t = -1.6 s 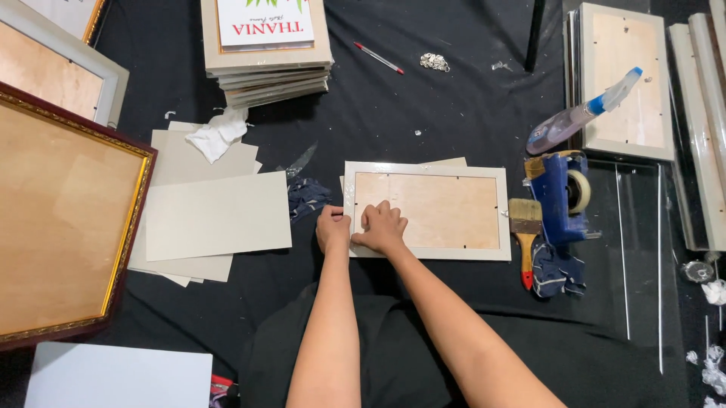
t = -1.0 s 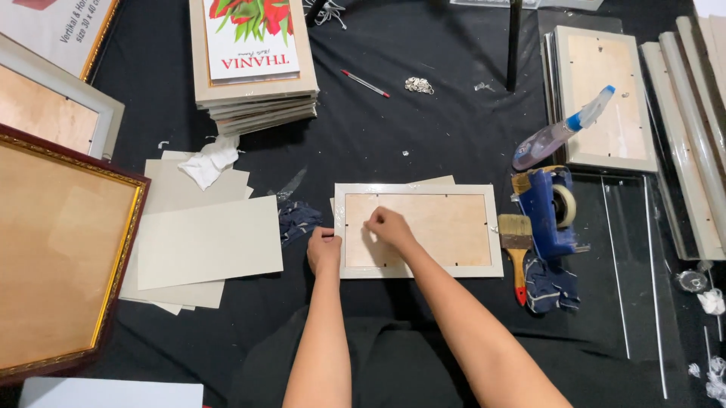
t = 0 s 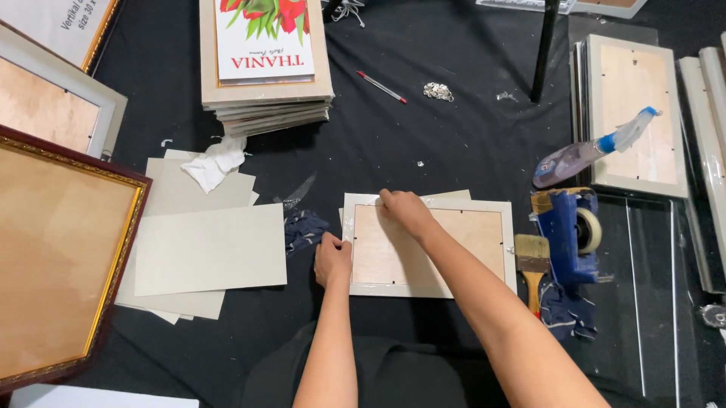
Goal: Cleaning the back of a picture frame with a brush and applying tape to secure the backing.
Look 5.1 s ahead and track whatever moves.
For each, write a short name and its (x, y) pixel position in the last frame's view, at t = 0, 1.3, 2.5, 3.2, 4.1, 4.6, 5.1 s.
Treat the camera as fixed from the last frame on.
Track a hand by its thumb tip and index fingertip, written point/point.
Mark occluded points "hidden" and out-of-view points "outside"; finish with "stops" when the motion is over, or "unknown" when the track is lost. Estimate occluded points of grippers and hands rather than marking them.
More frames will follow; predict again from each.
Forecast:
wooden paintbrush with red handle tip: (532, 275) (532, 275) (532, 275) (532, 275) (543, 268) (517, 290) (414, 284)
left hand: (342, 246)/(342, 247) (345, 245)/(343, 247) (354, 248)/(334, 241) (398, 298)/(360, 236) (409, 292)/(365, 250) (348, 259)/(337, 254) (346, 251)/(336, 265)
right hand: (386, 208)/(390, 205) (437, 210)/(439, 209) (513, 250)/(513, 247) (508, 238)/(511, 241) (548, 287)/(558, 280) (532, 292)/(541, 277) (408, 287)/(411, 286)

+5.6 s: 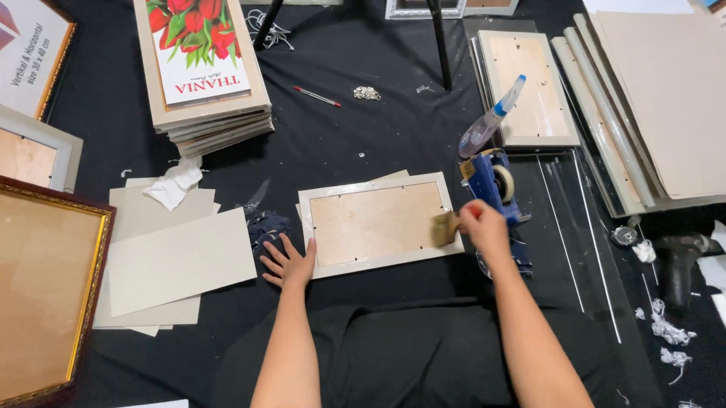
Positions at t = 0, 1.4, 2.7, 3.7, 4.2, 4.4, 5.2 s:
wooden paintbrush with red handle tip: (454, 222) (319, 192) (366, 211) (476, 255) (418, 246) (444, 237) (494, 271)
right hand: (462, 213)/(461, 212) (323, 189)/(325, 191) (381, 213)/(381, 211) (476, 238)/(478, 241) (421, 243)/(423, 239) (455, 236)/(454, 234) (494, 235)/(499, 246)

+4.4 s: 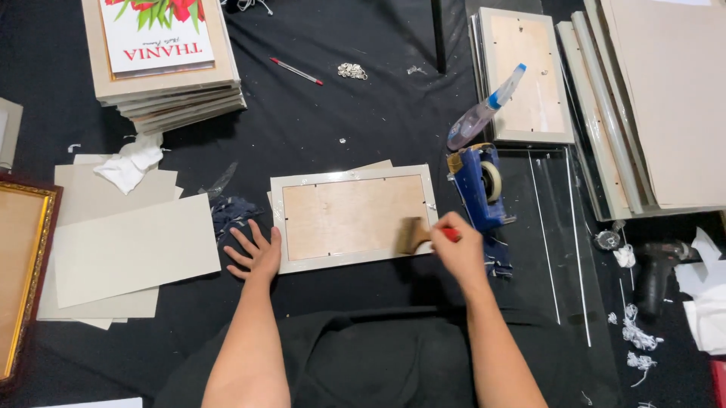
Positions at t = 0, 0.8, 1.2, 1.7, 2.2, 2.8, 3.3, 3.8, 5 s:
wooden paintbrush with red handle tip: (422, 236) (473, 271) (404, 178) (330, 202) (335, 223) (456, 220) (318, 263) (389, 250) (441, 183)
right hand: (434, 234)/(433, 232) (475, 233)/(480, 245) (401, 182)/(403, 180) (340, 192)/(342, 190) (334, 222)/(336, 220) (465, 211)/(464, 213) (326, 259)/(328, 257) (391, 244)/(395, 247) (457, 179)/(456, 183)

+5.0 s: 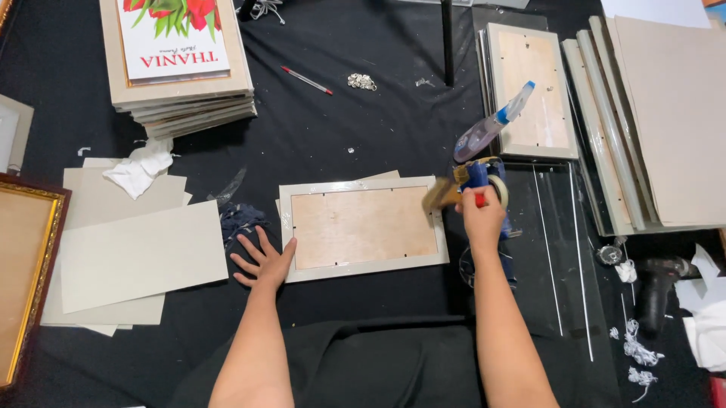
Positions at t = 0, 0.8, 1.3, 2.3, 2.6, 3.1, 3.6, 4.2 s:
wooden paintbrush with red handle tip: (450, 196) (339, 190) (307, 205) (386, 263) (468, 246) (307, 230) (345, 206) (456, 176)
left hand: (294, 238)/(257, 230) (279, 235)/(257, 229) (275, 233)/(259, 228) (316, 255)/(303, 247) (297, 253)/(292, 248) (247, 225)/(255, 224) (275, 217)/(279, 215) (278, 219)/(280, 219)
right hand: (466, 193)/(465, 196) (341, 184)/(345, 187) (309, 202)/(312, 206) (397, 254)/(397, 253) (472, 234)/(476, 238) (313, 224)/(315, 225) (343, 210)/(342, 210) (470, 169)/(468, 174)

